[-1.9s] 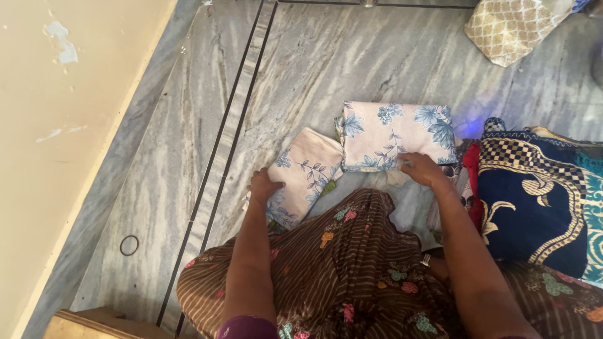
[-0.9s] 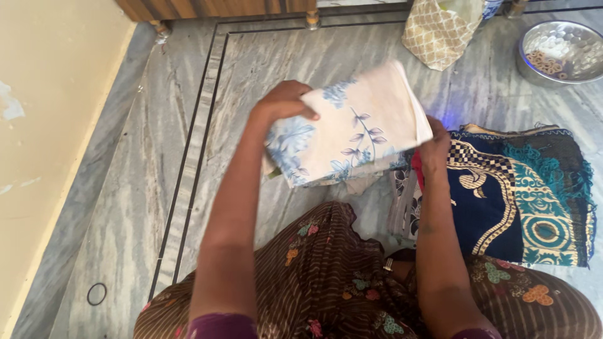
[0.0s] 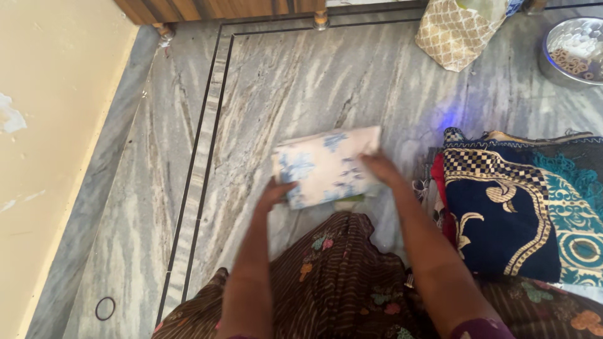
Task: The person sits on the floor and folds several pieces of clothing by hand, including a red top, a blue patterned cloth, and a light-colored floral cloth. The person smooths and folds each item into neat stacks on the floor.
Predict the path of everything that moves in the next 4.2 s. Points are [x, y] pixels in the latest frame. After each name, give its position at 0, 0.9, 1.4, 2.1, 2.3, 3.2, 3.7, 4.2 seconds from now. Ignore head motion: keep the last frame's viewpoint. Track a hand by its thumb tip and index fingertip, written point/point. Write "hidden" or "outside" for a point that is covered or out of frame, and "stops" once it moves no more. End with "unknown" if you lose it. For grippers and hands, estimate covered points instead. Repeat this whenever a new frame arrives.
small cream cloth with blue flowers: [327, 168] [171, 258] stops
large cream cloth with blue flowers: [325, 137] [184, 219] stops
navy and teal patterned cloth: [523, 207] [523, 207] [523, 207] [569, 179] [565, 136] [344, 191] [361, 178] [369, 216]
left hand: [293, 184]/[281, 177] [285, 267]/[283, 261] [308, 285]/[305, 279] [369, 299]/[368, 294] [366, 301]/[367, 297] [246, 328]/[243, 305] [239, 323]/[237, 313] [243, 310]/[239, 303]
right hand: [356, 154]/[372, 146] [519, 253]/[509, 193] outside/[525, 313] [589, 205]/[596, 180] [586, 123]/[586, 105] [350, 173]/[347, 157] [409, 184]/[413, 159] [380, 210]/[384, 182]

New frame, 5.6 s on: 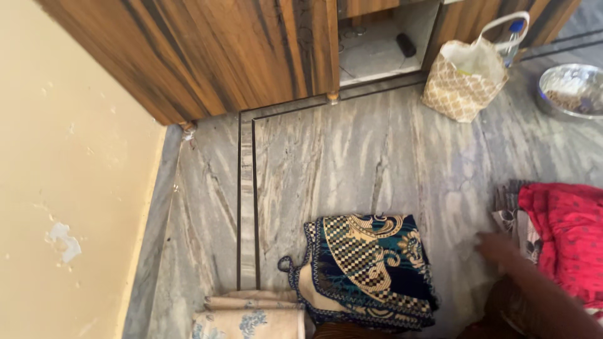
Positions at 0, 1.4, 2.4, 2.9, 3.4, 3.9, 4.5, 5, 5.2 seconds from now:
navy and teal patterned cloth: [366, 268] [366, 259] [398, 253] outside outside outside outside outside outside
red dotted top: [568, 235] [568, 235] [568, 235] [568, 235] [568, 235] [568, 235] [568, 235] [568, 235] outside
left hand: outside/[280, 317] [382, 287]/[381, 268] [373, 251]/[358, 232] [242, 317]/[205, 303] outside outside outside/[255, 317] [303, 331]/[302, 294] [309, 332]/[305, 299]
right hand: [479, 254]/[471, 249] [413, 282]/[412, 275] [422, 264]/[412, 249] [394, 255]/[391, 212] [531, 250]/[527, 239] [582, 295]/[561, 305] [568, 337]/outside outside outside

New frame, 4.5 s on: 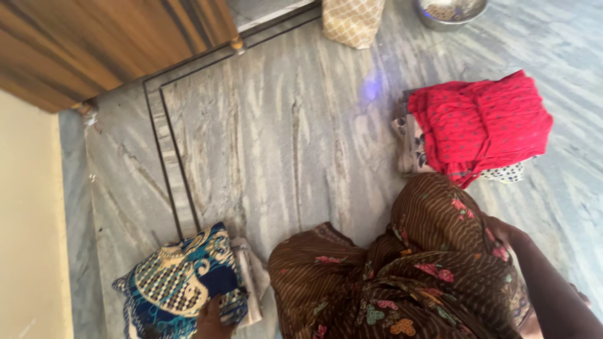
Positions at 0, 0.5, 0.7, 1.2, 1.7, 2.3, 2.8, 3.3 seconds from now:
navy and teal patterned cloth: [181, 285] [230, 255] stops
red dotted top: [481, 127] [481, 127] [480, 124] [365, 133] [346, 207] [232, 280] [191, 310] [183, 291]
left hand: [238, 317]/[219, 286] [264, 281]/[255, 251] [269, 280]/[260, 254] [337, 177]/[333, 167] [343, 215]/[330, 193] [174, 305]/[178, 287] [221, 288]/[192, 292] [231, 272]/[205, 267]
right hand: [468, 211]/[465, 225] [496, 116]/[546, 108] [502, 118]/[528, 121] [357, 191]/[347, 168] [354, 167]/[338, 154] [284, 258]/[263, 242] [351, 190]/[340, 182] [481, 169]/[461, 143]

